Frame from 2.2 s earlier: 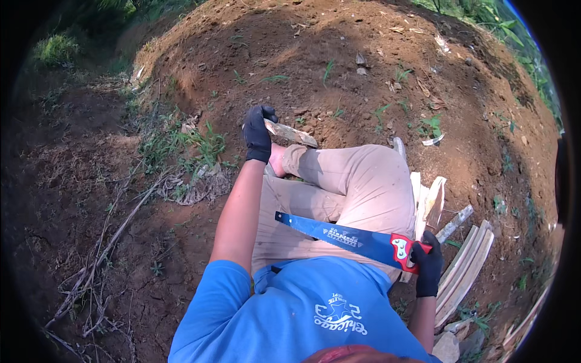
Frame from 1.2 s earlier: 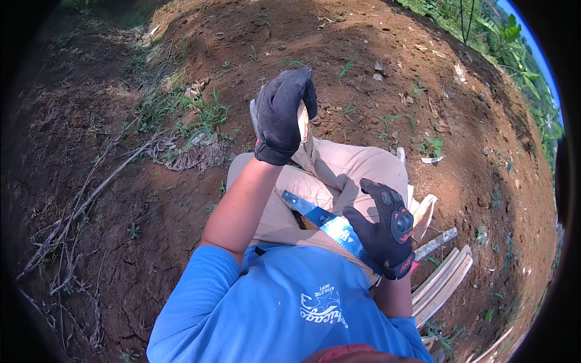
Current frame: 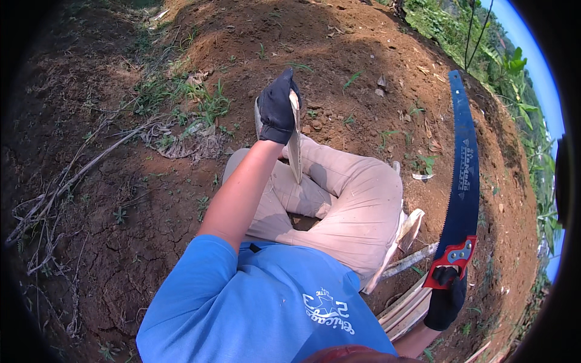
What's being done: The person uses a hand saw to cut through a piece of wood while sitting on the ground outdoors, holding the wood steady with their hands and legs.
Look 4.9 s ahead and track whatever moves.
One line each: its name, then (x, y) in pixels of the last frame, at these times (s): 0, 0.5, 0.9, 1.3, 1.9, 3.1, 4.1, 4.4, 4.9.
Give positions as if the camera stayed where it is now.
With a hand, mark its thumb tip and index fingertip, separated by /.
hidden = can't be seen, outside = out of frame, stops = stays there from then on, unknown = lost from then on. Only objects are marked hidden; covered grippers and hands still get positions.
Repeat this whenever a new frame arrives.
hand saw with red handle: (464, 186) (407, 131) (389, 114) (384, 123) (378, 117) (379, 116) (377, 208) (392, 195) (392, 195)
flat wood piece with bark: (295, 141) (318, 141) (340, 152) (338, 153) (333, 149) (330, 150) (300, 149) (312, 154) (298, 143)
pale wood offcut: hidden hidden hidden hidden hidden hidden (305, 145) (322, 158) (328, 155)
left hand: (291, 78)/(296, 88) (311, 91)/(314, 109) (334, 106)/(333, 114) (329, 101)/(328, 122) (325, 106)/(327, 103) (325, 106)/(328, 114) (286, 90)/(295, 115) (311, 102)/(316, 128) (298, 94)/(304, 123)
right hand: (458, 283)/(453, 271) (375, 189)/(365, 197) (353, 181)/(352, 184) (355, 187)/(351, 191) (344, 194)/(348, 192) (355, 176)/(357, 177) (372, 244)/(372, 247) (368, 218)/(385, 207) (309, 153)/(305, 148)

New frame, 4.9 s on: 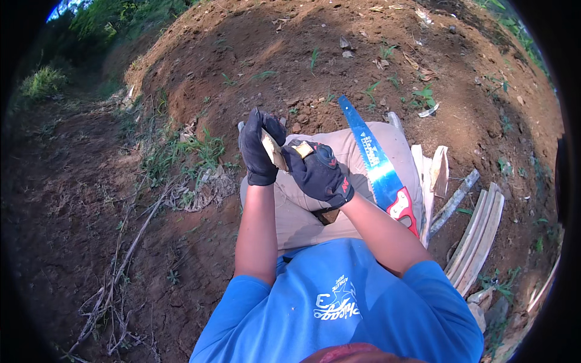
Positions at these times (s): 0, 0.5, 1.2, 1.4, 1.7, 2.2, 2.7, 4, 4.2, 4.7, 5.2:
hand saw with red handle: (379, 168) (379, 168) (379, 168) (379, 168) (379, 168) (379, 168) (367, 166) (316, 212) (315, 214) (309, 217) (306, 216)
flat wood piece with bark: (274, 152) (273, 140) (260, 138) (269, 137) (250, 168) (251, 156) (257, 175) (248, 155) stops
pale wood offcut: (304, 150) (299, 136) (290, 139) (298, 137) (420, 108) (452, 158) stops
left hand: (250, 111)/(270, 133) (250, 111)/(266, 116) (270, 140)/(256, 110) (276, 141)/(267, 110) (215, 167)/(201, 146) (229, 139)/(213, 125) (255, 158)/(237, 121) (191, 142)/(215, 146) (188, 141)/(211, 143) (200, 132)/(225, 133) (192, 136)/(222, 138)
right hand: (286, 157)/(284, 153) (294, 129)/(287, 148) (282, 143)/(282, 145) (292, 140)/(295, 142) (420, 103)/(419, 126) (459, 201)/(477, 187) (386, 207)/(408, 180) (389, 267)/(384, 246) (389, 269)/(383, 251) (380, 277)/(375, 255) (378, 269)/(376, 251)

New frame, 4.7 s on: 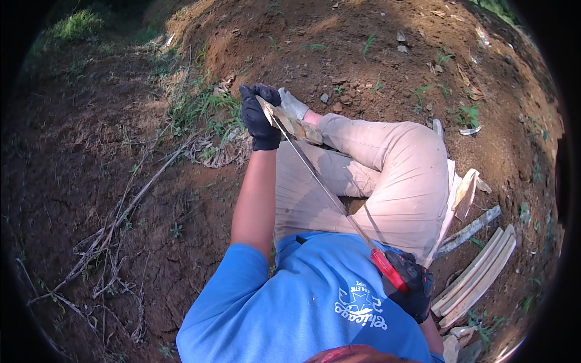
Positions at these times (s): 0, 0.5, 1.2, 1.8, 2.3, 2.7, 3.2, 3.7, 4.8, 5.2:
hand saw with red handle: (340, 207) (338, 206) (354, 211) (351, 213) (355, 218) (347, 200) (340, 182) (357, 197) (305, 186) (305, 193)
flat wood piece with bark: (290, 123) (285, 124) (291, 123) (291, 124) (301, 121) (286, 125) (284, 125) (288, 128) (293, 140) (311, 151)
left hand: (238, 91)/(265, 97) (229, 93)/(260, 101) (240, 90)/(271, 102) (288, 99)/(282, 98) (298, 97)/(291, 99) (276, 95)/(275, 98) (284, 96)/(281, 90) (248, 105)/(277, 105) (259, 118)/(293, 127) (281, 120)/(314, 139)
right hand: (386, 284)/(388, 260) (387, 276)/(391, 257) (386, 285)/(394, 260) (385, 286)/(394, 261) (394, 297)/(403, 272) (385, 271)/(394, 249) (392, 263)/(395, 244) (430, 264)/(432, 242) (338, 194)/(332, 165) (361, 207)/(347, 171)

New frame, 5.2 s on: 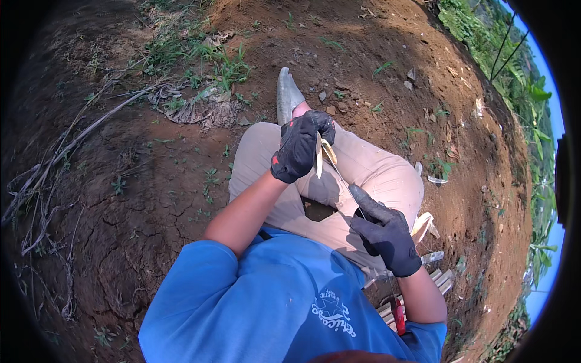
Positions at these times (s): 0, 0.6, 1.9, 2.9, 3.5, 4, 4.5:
hand saw with red handle: (368, 222) (350, 218) (331, 215) (335, 215) (347, 221) (341, 228) (339, 229)
flat wood piece with bark: (321, 154) (319, 151) (301, 155) (313, 166) (320, 177) (321, 179) (321, 171)
left hand: (308, 110)/(325, 141) (300, 111)/(323, 140) (271, 119)/(311, 137) (295, 133)/(325, 154) (331, 165)/(332, 173) (334, 173)/(334, 175) (341, 191)/(344, 158)
right hand: (352, 227)/(352, 189) (339, 219)/(338, 188) (317, 219)/(324, 186) (329, 228)/(331, 224) (346, 246)/(347, 239) (334, 245)/(339, 237) (329, 237)/(331, 232)

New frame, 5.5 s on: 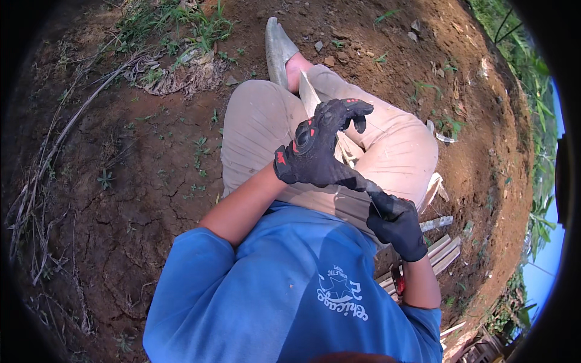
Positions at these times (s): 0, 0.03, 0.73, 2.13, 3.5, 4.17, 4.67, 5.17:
hand saw with red handle: (377, 207) (378, 207) (383, 209) (392, 200) (387, 198) (382, 193) (361, 170) (385, 244)
flat wood piece with bark: (322, 123) (323, 123) (320, 117) (321, 134) (299, 139) (300, 139) (299, 123) (345, 156)
left hand: (366, 181)/(365, 110) (365, 181)/(365, 109) (388, 179)/(374, 112) (322, 208)/(342, 185) (297, 182)/(305, 178) (285, 193)/(307, 173) (278, 100)/(302, 84) (345, 140)/(347, 117)
right hand: (367, 224)/(363, 197) (367, 225)/(364, 196) (373, 223)/(368, 214) (390, 204)/(384, 183) (381, 206)/(385, 185) (375, 204)/(387, 181) (353, 189)/(373, 158) (339, 203)/(357, 131)

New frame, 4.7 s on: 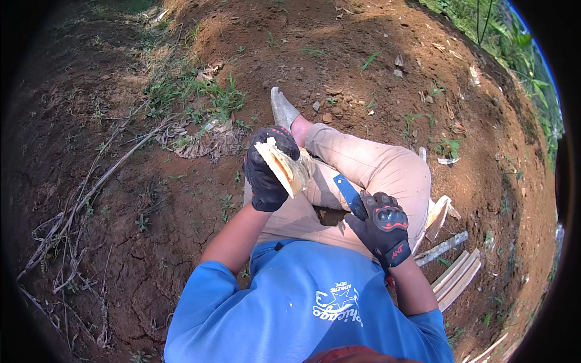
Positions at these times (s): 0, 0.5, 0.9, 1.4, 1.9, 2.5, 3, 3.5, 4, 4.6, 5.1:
hand saw with red handle: (354, 201) (371, 250) (371, 250) (371, 250) (371, 250) (371, 250) (371, 250) (371, 250) (371, 250) (371, 250) (387, 248)
flat wood piece with bark: (289, 168) (323, 185) (310, 199) (324, 193) (307, 193) (309, 192) (267, 168) (309, 173) (299, 166) (297, 159) (293, 151)
small pale wood chip: hidden hidden hidden hidden (331, 188) (339, 177) (457, 169) (459, 224) stops
left hand: (270, 153)/(289, 141) (327, 176)/(328, 159) (306, 200)/(310, 150) (347, 220)/(331, 155) (325, 213)/(314, 158) (325, 207)/(314, 151) (216, 162)/(231, 115) (301, 178)/(298, 122) (295, 174)/(299, 137) (279, 146)/(291, 111) (254, 120)/(279, 95)
right hand: (350, 219)/(365, 190) (309, 210)/(320, 163) (318, 207)/(312, 176) (327, 195)/(326, 163) (334, 179)/(323, 161) (345, 154)/(334, 148) (471, 162)/(467, 164) (384, 189)/(400, 151) (306, 167)/(312, 126) (343, 197)/(358, 162) (390, 283)/(410, 262)

